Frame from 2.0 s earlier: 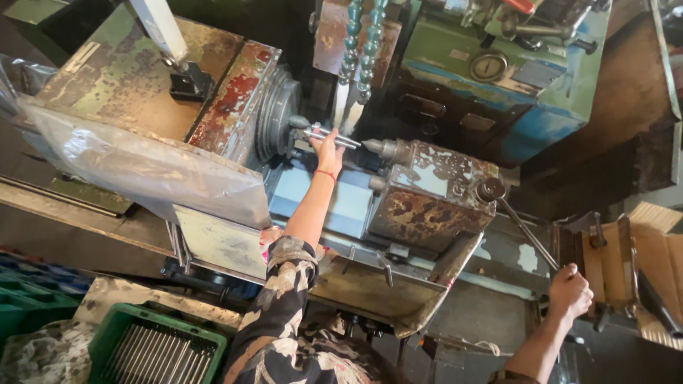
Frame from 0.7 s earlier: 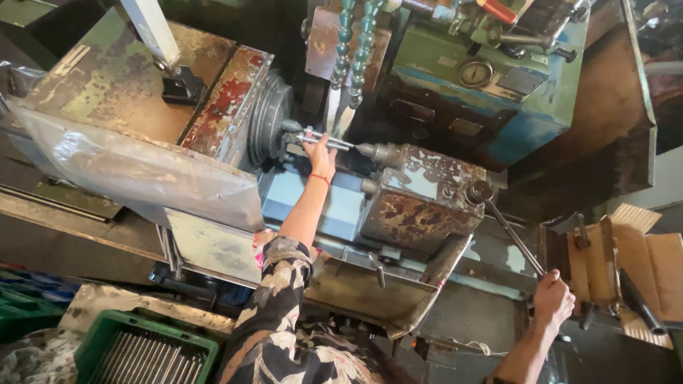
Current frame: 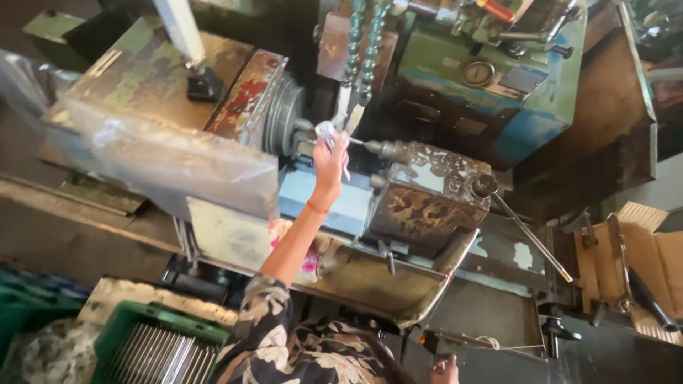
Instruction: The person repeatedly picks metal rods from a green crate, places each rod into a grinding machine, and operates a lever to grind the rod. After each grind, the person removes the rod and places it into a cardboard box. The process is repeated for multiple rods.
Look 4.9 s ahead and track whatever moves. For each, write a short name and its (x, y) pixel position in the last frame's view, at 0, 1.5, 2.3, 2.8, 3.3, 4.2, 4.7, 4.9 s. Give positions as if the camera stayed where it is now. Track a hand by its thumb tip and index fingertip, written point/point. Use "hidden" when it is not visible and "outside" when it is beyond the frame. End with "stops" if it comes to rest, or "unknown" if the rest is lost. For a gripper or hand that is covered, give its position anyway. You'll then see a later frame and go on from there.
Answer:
metal ring clamp with screw handle: (326, 131) (164, 366) (151, 337) (242, 344) (289, 368) (243, 367) (246, 354) (246, 359)
shiny steel rod: (338, 156) (158, 374) (174, 342) (170, 368) hidden hidden hidden hidden
shiny steel rod: hidden hidden hidden hidden outside (211, 365) (237, 367) (237, 371)
left hand: (342, 133)/(337, 141) (176, 350)/(166, 371) (185, 348)/(188, 344) (174, 371)/(177, 360) outside (218, 370)/(225, 374) (248, 368)/(246, 345) (251, 377)/(243, 357)
right hand: (456, 336)/(445, 339) (198, 335)/(200, 348) (181, 335)/(180, 332) (269, 354)/(269, 347) (309, 379)/(312, 369) (267, 374)/(267, 363) (269, 370)/(270, 357) (282, 365)/(276, 361)

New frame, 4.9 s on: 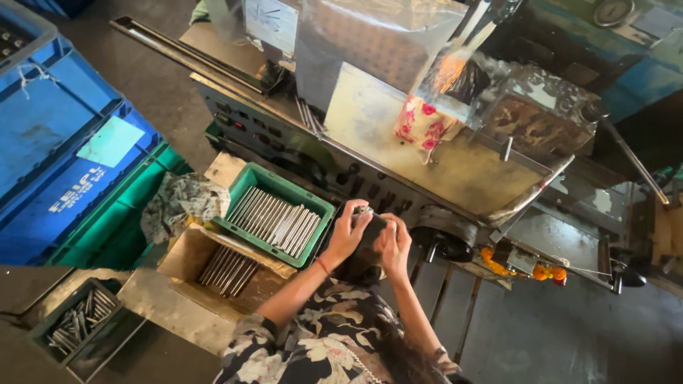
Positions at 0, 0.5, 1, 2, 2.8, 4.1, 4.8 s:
long metal machine lever: (634, 160) (634, 160) (634, 160) (634, 160) (634, 160) (631, 146) (628, 149)
metal ring clamp with screw handle: (364, 210) (359, 205) (371, 215) (381, 226) (313, 214) (446, 66) hidden
shiny steel rod: (360, 213) (356, 208) (364, 226) (363, 260) (305, 238) (456, 88) (452, 91)
left hand: (372, 219)/(366, 204) (376, 213)/(369, 206) (392, 219)/(384, 216) (396, 228)/(389, 228) (316, 208)/(313, 208) (460, 51)/(446, 52) (455, 47)/(451, 52)
right hand: (389, 223)/(383, 222) (389, 216)/(382, 226) (398, 231)/(398, 223) (404, 250)/(396, 265) (405, 239)/(420, 251) (655, 177)/(646, 195) (663, 183)/(646, 202)

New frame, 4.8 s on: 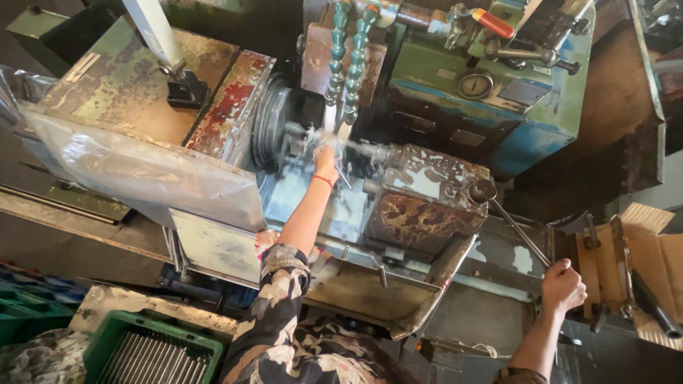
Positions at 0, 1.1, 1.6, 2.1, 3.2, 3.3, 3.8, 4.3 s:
long metal machine lever: (522, 233) (517, 236) (523, 230) (521, 228) (523, 237) (525, 236) (510, 252) (510, 252)
metal ring clamp with screw handle: hidden (330, 151) (326, 126) (316, 137) (309, 132) (310, 132) (302, 133) (294, 134)
metal ring clamp with screw handle: hidden (310, 134) (322, 131) (314, 142) (306, 140) (306, 140) (318, 137) (228, 273)
shiny steel rod: hidden (332, 144) (343, 146) (336, 151) (326, 143) (325, 143) (331, 165) (230, 268)
shiny steel rod: (339, 175) (341, 164) (348, 142) (342, 149) (333, 140) stops
left hand: (331, 130)/(330, 134) (333, 132)/(329, 129) (351, 132)/(338, 123) (343, 134)/(326, 126) (330, 128)/(309, 122) (330, 128)/(308, 123) (337, 144)/(331, 152) (249, 271)/(241, 279)
right hand: (568, 253)/(559, 271) (566, 260)/(558, 278) (577, 251)/(567, 265) (581, 250)/(568, 265) (560, 273)/(563, 280) (549, 279)/(567, 277) (454, 349)/(440, 354) (470, 324)/(478, 325)

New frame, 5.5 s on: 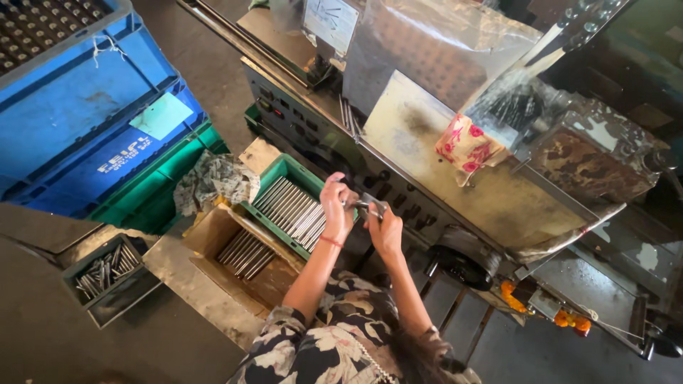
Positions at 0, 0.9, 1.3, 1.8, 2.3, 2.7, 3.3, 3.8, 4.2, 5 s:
small metal snap gauge: (372, 205) (373, 213) (398, 227) (558, 179) (546, 182) stops
metal ring clamp with screw handle: (348, 198) (351, 212) (319, 187) (355, 189) (351, 198) (345, 210) (330, 183) (394, 207) (411, 241) (375, 236)
shiny steel rod: (360, 204) (361, 213) (346, 185) (355, 190) (350, 200) (343, 212) (326, 195) (315, 219) hidden hidden
left hand: (341, 184)/(341, 175) (348, 193)/(340, 197) (330, 181)/(326, 177) (365, 193)/(354, 189) (368, 190)/(357, 207) (362, 200)/(345, 212) (340, 195)/(339, 203) (316, 216)/(318, 213) (259, 261)/(246, 253) (304, 232)/(308, 235)
right hand: (371, 205)/(372, 208) (373, 212)/(377, 219) (414, 218)/(413, 223) (545, 169)/(554, 173) (385, 200)/(379, 209) (376, 201)/(366, 205) (355, 185)/(354, 183) (416, 221)/(416, 217) (427, 253)/(429, 251) (394, 245)/(394, 240)

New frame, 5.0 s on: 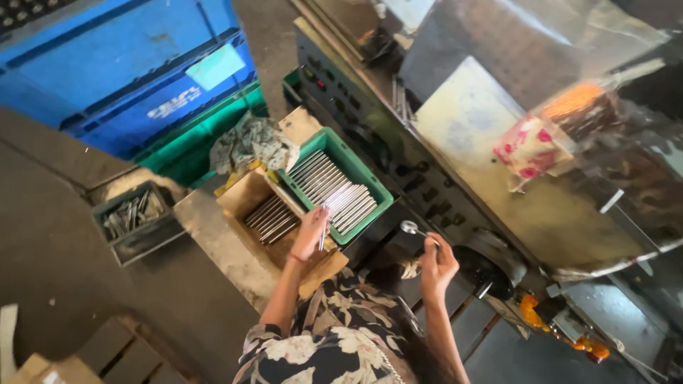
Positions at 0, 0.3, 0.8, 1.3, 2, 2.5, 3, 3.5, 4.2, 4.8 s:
metal ring clamp with screw handle: (410, 227) (414, 208) (428, 244) (444, 216) (470, 221) (500, 208) (598, 166) hidden hidden (572, 70)
shiny steel rod: hidden hidden hidden hidden hidden hidden hidden (590, 88) (578, 100) (575, 90)
shiny steel rod: (323, 229) (401, 211) (423, 244) (419, 234) (430, 239) (458, 235) (550, 185) (567, 120) (573, 113) (580, 93)
left hand: (335, 211)/(337, 214) (407, 221)/(413, 201) (429, 255)/(435, 239) (459, 229)/(453, 223) (477, 227)/(473, 225) (514, 219)/(505, 216) (609, 164)/(599, 166) (599, 84)/(587, 79) (607, 83)/(594, 77) (600, 81)/(575, 68)
right hand: (429, 240)/(429, 235) (434, 224)/(432, 218) (446, 238)/(438, 254) (461, 238)/(463, 232) (472, 250)/(456, 254) (509, 240)/(484, 248) (642, 228)/(641, 225) outside outside outside

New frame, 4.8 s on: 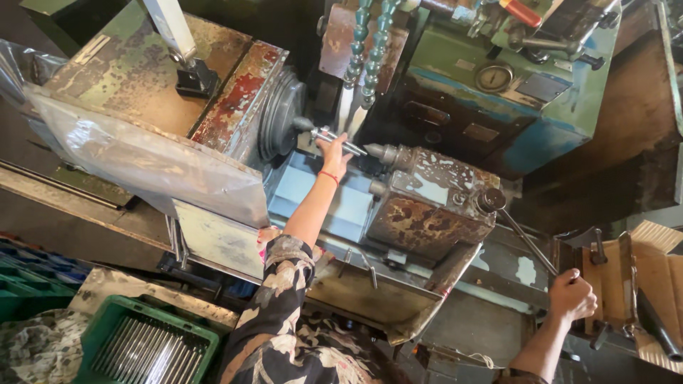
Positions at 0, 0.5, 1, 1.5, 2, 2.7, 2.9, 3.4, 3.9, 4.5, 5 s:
long metal machine lever: (529, 241) (527, 244) (529, 262) (529, 262) (529, 262) (529, 262) (529, 262) (529, 262) (529, 262) (529, 262) hidden
small metal snap gauge: (372, 276) (372, 276) (372, 276) (372, 276) (369, 256) outside outside (205, 381) (380, 283) (370, 291) (370, 291)
metal ring clamp with screw handle: (318, 137) (317, 136) (322, 115) (265, 238) (179, 314) (176, 365) (180, 363) (169, 378) (156, 342) (184, 348) outside
metal ring clamp with screw handle: (319, 131) (320, 130) (314, 134) (307, 141) hidden hidden hidden hidden hidden hidden hidden
shiny steel rod: (336, 144) (334, 142) (339, 143) (269, 233) (183, 329) (191, 365) (198, 362) (196, 372) (182, 360) (181, 352) outside
left hand: (347, 131)/(327, 124) (342, 129)/(320, 121) (345, 126)/(336, 132) (282, 239)/(277, 249) (172, 306)/(184, 318) (163, 351)/(169, 334) (167, 341)/(165, 339) (156, 352)/(149, 364) (172, 330)/(174, 338) (201, 334)/(194, 356) (164, 375)/outside
right hand: (579, 263)/(569, 278) (566, 269)/(563, 284) (465, 352)/(455, 360) (463, 350)/(454, 355) (378, 229)/(392, 240) (202, 355)/(216, 355) (210, 360)/(218, 361) (231, 353)/(238, 352) (375, 256)/(391, 260) (228, 336)/(225, 347) (198, 352)/(195, 362)

